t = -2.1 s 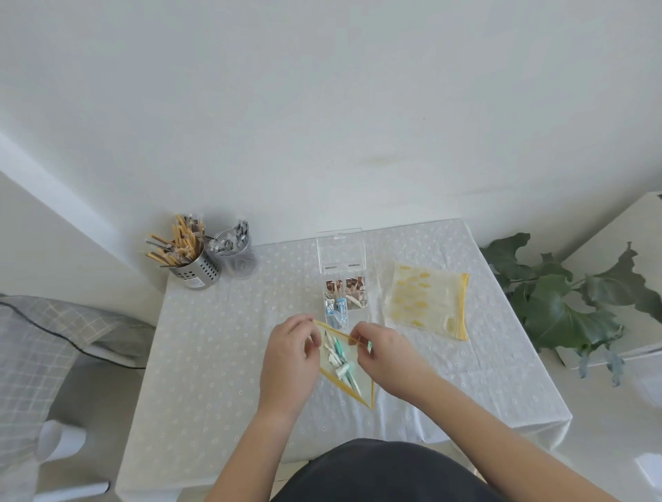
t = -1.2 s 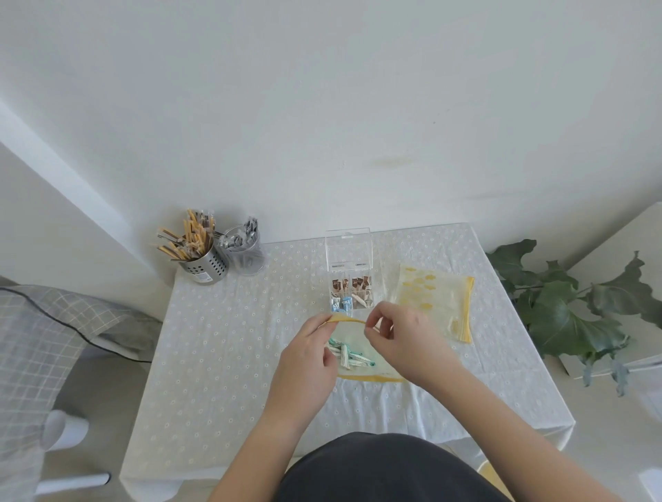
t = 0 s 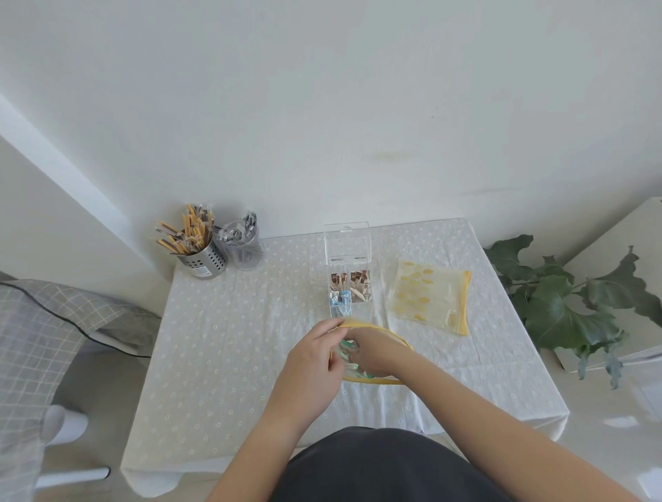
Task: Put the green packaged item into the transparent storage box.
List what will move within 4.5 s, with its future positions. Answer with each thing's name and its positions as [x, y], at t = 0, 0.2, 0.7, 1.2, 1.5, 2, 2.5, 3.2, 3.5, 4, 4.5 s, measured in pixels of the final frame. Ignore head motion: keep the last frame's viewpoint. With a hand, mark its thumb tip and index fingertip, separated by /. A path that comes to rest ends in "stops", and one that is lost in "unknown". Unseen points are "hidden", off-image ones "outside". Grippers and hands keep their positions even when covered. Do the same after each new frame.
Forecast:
yellow zip bag: [364, 353] [366, 355] [365, 354] [362, 354] [359, 350] [355, 347] [347, 343] [324, 338] [324, 338] [325, 336] [349, 342]
green and white packets: hidden hidden hidden hidden hidden hidden [333, 354] [365, 286] [356, 293] [355, 292] [360, 297]
green and white packets: hidden hidden hidden hidden hidden hidden hidden [309, 356] [310, 352] [312, 352] [341, 352]
left hand: [334, 350]/[355, 326] [334, 351]/[358, 326] [331, 351]/[355, 327] [330, 350]/[353, 326] [327, 347]/[347, 319] [325, 346]/[341, 317] [315, 348]/[331, 313] [288, 350]/[294, 316] [288, 349]/[297, 316] [293, 351]/[302, 316] [325, 354]/[335, 311]
right hand: [356, 351]/[342, 340] [353, 355]/[345, 338] [365, 360]/[356, 351] [360, 355]/[354, 360] [353, 350]/[338, 353] [333, 360]/[326, 352] [344, 347]/[335, 349] [379, 285]/[373, 284] [370, 291]/[357, 293] [367, 279]/[353, 277] [351, 335]/[329, 325]

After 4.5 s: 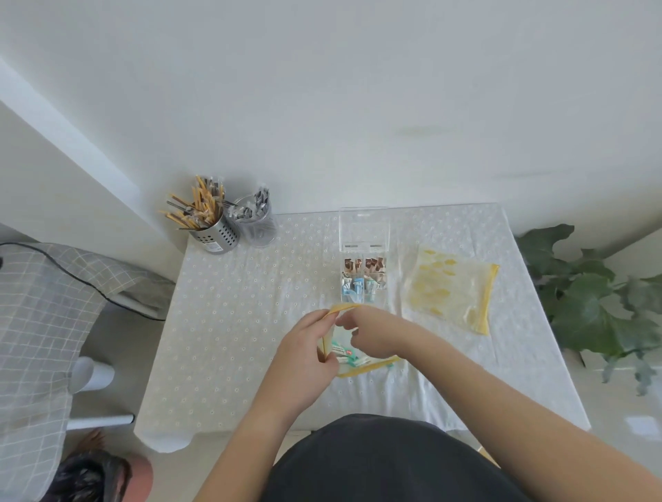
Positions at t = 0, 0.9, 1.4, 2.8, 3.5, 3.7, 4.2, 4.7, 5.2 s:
yellow zip bag: [357, 345] [359, 355] [363, 358] [326, 345] [322, 338] [323, 336] [329, 332] [341, 343] [358, 358]
green and white packets: [346, 355] [337, 345] [337, 348] [375, 285] [373, 284] [371, 284] [373, 288] stops
green and white packets: hidden hidden hidden [316, 367] [317, 358] [319, 358] [323, 342] [332, 343] [342, 357]
left hand: [329, 355]/[344, 310] [332, 368]/[351, 326] [328, 368]/[350, 323] [295, 362]/[299, 317] [293, 357]/[294, 313] [294, 355]/[298, 310] [300, 350]/[308, 303] [321, 357]/[343, 314] [329, 370]/[354, 326]
right hand: [360, 333]/[338, 319] [345, 360]/[352, 357] [350, 348]/[348, 347] [391, 283]/[389, 284] [391, 277]/[388, 281] [394, 276]/[387, 280] [351, 289]/[355, 296] [349, 339]/[354, 347] [357, 350]/[360, 355]

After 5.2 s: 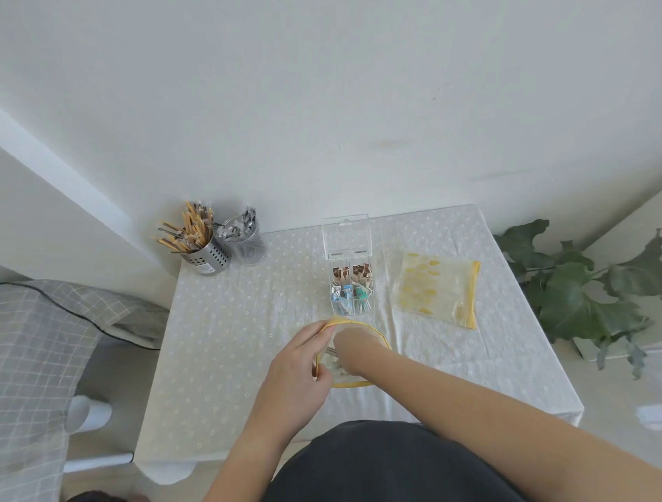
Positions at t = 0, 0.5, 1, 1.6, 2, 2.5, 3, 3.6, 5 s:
yellow zip bag: [346, 354] [348, 358] [352, 359] [336, 352] [333, 340] [322, 336] [319, 335] [319, 335] [349, 347]
green and white packets: [331, 354] [332, 365] [341, 367] [340, 355] [367, 305] [379, 271] [358, 291] [357, 294] [363, 295]
left hand: [320, 368]/[340, 323] [321, 371]/[338, 327] [325, 371]/[342, 329] [315, 367]/[332, 320] [299, 358]/[307, 312] [291, 356]/[292, 312] [290, 358]/[291, 314] [291, 357]/[292, 313] [324, 361]/[338, 316]
right hand: [349, 352]/[352, 356] [355, 370]/[350, 370] [354, 361]/[358, 369] [346, 344]/[339, 343] [357, 311]/[357, 303] [375, 275]/[374, 269] [362, 286]/[356, 289] [361, 290]/[358, 291] [351, 340]/[345, 333]

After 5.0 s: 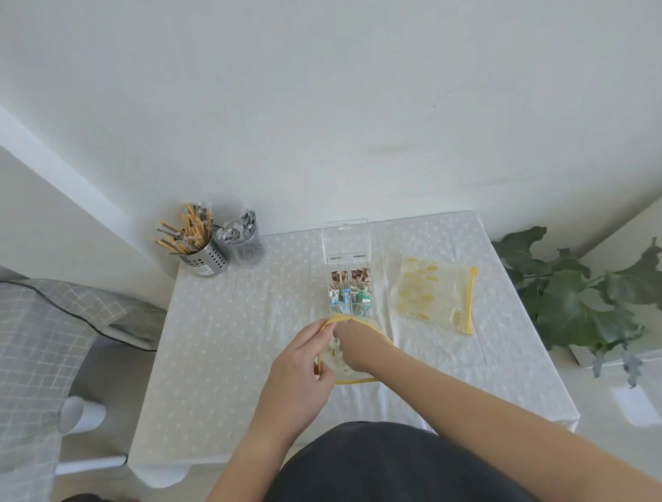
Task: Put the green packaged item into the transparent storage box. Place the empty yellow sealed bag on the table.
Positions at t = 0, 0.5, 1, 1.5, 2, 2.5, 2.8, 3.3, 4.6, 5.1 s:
yellow zip bag: [346, 352] [348, 358] [349, 355] [331, 347] [320, 333] [323, 331] [326, 329] [330, 322] [375, 305] [403, 341]
green and white packet: hidden hidden hidden [343, 350] [373, 271] [356, 293] [356, 295] [359, 289] hidden hidden
left hand: [321, 365]/[336, 320] [323, 368]/[338, 323] [322, 369]/[337, 320] [307, 365]/[320, 315] [289, 350]/[289, 308] [292, 350]/[296, 309] [295, 347]/[297, 306] [304, 315]/[311, 291] [348, 345]/[344, 320] [369, 296]/[378, 298]
right hand: [349, 344]/[343, 337] [350, 353]/[348, 355] [365, 359]/[363, 366] [352, 342]/[340, 345] [380, 274]/[368, 275] [365, 290]/[354, 291] [363, 284]/[353, 287] [353, 328]/[358, 329] [433, 319]/[427, 325] [442, 294]/[434, 306]

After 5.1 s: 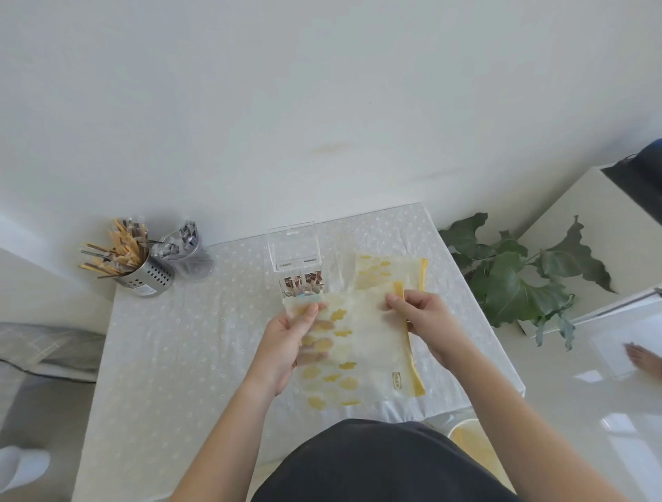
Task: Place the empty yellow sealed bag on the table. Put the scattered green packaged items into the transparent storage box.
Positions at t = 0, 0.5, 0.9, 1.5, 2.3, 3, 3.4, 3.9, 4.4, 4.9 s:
yellow zip bag: [355, 347] [386, 324] [398, 288] [386, 285] stops
green and white stick packets: [326, 352] [326, 352] [326, 352] [326, 352] [323, 344] [323, 349] [312, 316] [310, 290] [313, 297] [314, 295]
green and white stick packets: [340, 359] [340, 359] [340, 359] [340, 359] [337, 357] [353, 349] [343, 305] [321, 293] [322, 301] [318, 299]
left hand: [316, 305]/[327, 306] [351, 313]/[353, 315] [365, 309]/[359, 309] [321, 350]/[314, 344] [324, 342]/[312, 337] [319, 354]/[314, 344] [315, 315]/[309, 307] [308, 293]/[310, 285] [302, 298]/[314, 295] [303, 295]/[304, 300]
right hand: [388, 295]/[382, 307] [420, 301]/[417, 288] [428, 275]/[429, 266] [377, 313]/[376, 311] [337, 348]/[341, 344] [351, 343]/[352, 341] [342, 300]/[346, 300] [319, 293]/[321, 289] [320, 299]/[320, 305] [324, 299]/[330, 304]

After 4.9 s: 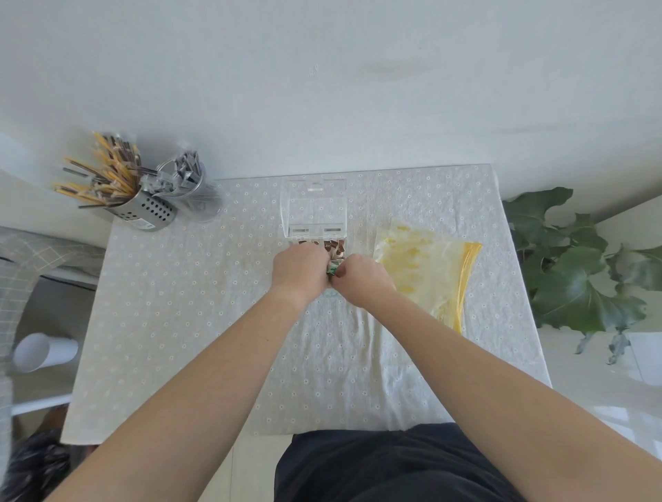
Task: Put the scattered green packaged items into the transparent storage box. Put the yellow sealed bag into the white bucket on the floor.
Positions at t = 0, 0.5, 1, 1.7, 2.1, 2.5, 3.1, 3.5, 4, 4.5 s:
yellow zip bag: [427, 275] [427, 275] [427, 275] [419, 280] [425, 287] [452, 349] [488, 467] outside outside [489, 501]
yellow zip bag: [431, 277] [431, 277] [431, 277] [432, 281] [437, 288] [459, 349] [496, 472] outside outside outside
left hand: [317, 271]/[318, 279] [312, 271]/[319, 281] [368, 262]/[378, 259] [425, 313]/[424, 281] [409, 305]/[403, 277] [410, 324]/[390, 305] [452, 443]/[451, 440] [479, 499]/[478, 489] outside [466, 478]/[470, 464]
right hand: [342, 280]/[348, 289] [340, 279]/[345, 291] [437, 276]/[433, 263] [445, 291]/[449, 298] [460, 307]/[460, 306] [490, 363]/[478, 354] outside/[521, 486] outside outside outside

